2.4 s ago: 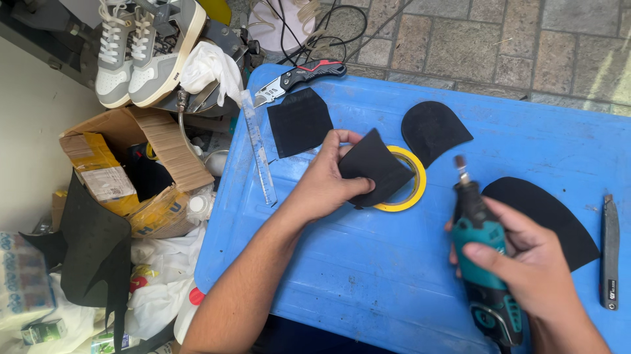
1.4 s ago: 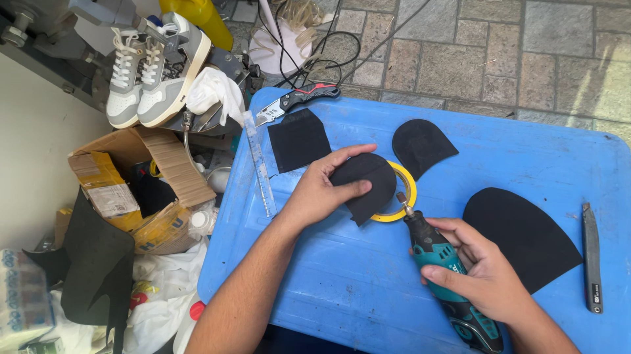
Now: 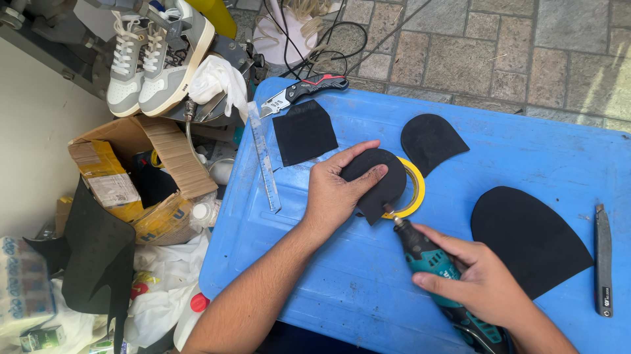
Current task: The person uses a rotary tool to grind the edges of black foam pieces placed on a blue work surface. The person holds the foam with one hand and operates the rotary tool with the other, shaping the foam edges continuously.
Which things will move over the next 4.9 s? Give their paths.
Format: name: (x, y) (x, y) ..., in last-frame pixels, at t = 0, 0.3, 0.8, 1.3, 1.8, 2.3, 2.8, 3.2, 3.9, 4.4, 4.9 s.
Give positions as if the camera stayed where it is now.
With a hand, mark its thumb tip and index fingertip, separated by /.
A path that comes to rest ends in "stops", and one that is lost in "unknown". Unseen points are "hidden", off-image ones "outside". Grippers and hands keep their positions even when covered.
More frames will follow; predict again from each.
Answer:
teal and black rotary tool: (440, 278) (443, 274) (437, 280) (425, 285) (446, 275) (427, 287) (459, 270) (457, 271) (446, 277) (455, 269) (451, 273)
right hand: (423, 282)/(417, 233) (421, 279)/(415, 228) (414, 285)/(408, 234) (405, 298)/(394, 243) (427, 283)/(421, 231) (404, 301)/(392, 242) (437, 273)/(433, 224) (435, 274)/(430, 224) (426, 283)/(418, 232) (432, 272)/(430, 221) (428, 276)/(424, 225)

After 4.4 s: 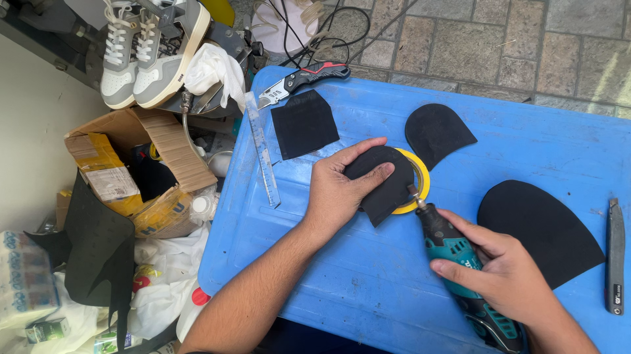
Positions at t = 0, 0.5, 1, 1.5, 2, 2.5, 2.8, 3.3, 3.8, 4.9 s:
teal and black rotary tool: (460, 265) (456, 270) (446, 274) (445, 272) (438, 275) (435, 277) (430, 281) (456, 269) (466, 264) (449, 271)
right hand: (436, 269)/(435, 217) (431, 273)/(428, 220) (426, 280)/(420, 228) (422, 279)/(418, 225) (417, 284)/(412, 232) (412, 287)/(406, 232) (406, 295)/(397, 239) (434, 274)/(429, 222) (442, 265)/(442, 215) (426, 275)/(419, 222)

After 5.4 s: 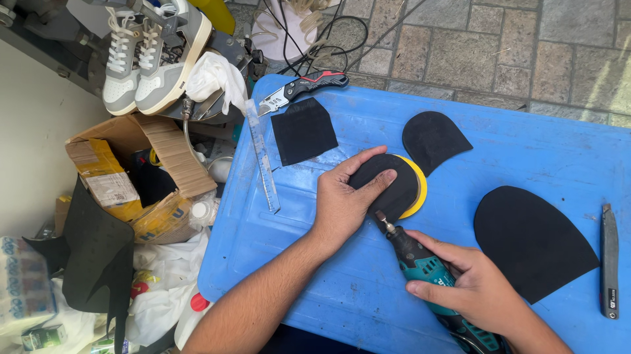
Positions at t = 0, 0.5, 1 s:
teal and black rotary tool: (434, 281) (428, 287) (454, 273)
right hand: (413, 291)/(405, 239) (402, 299)/(395, 245) (432, 276)/(428, 226)

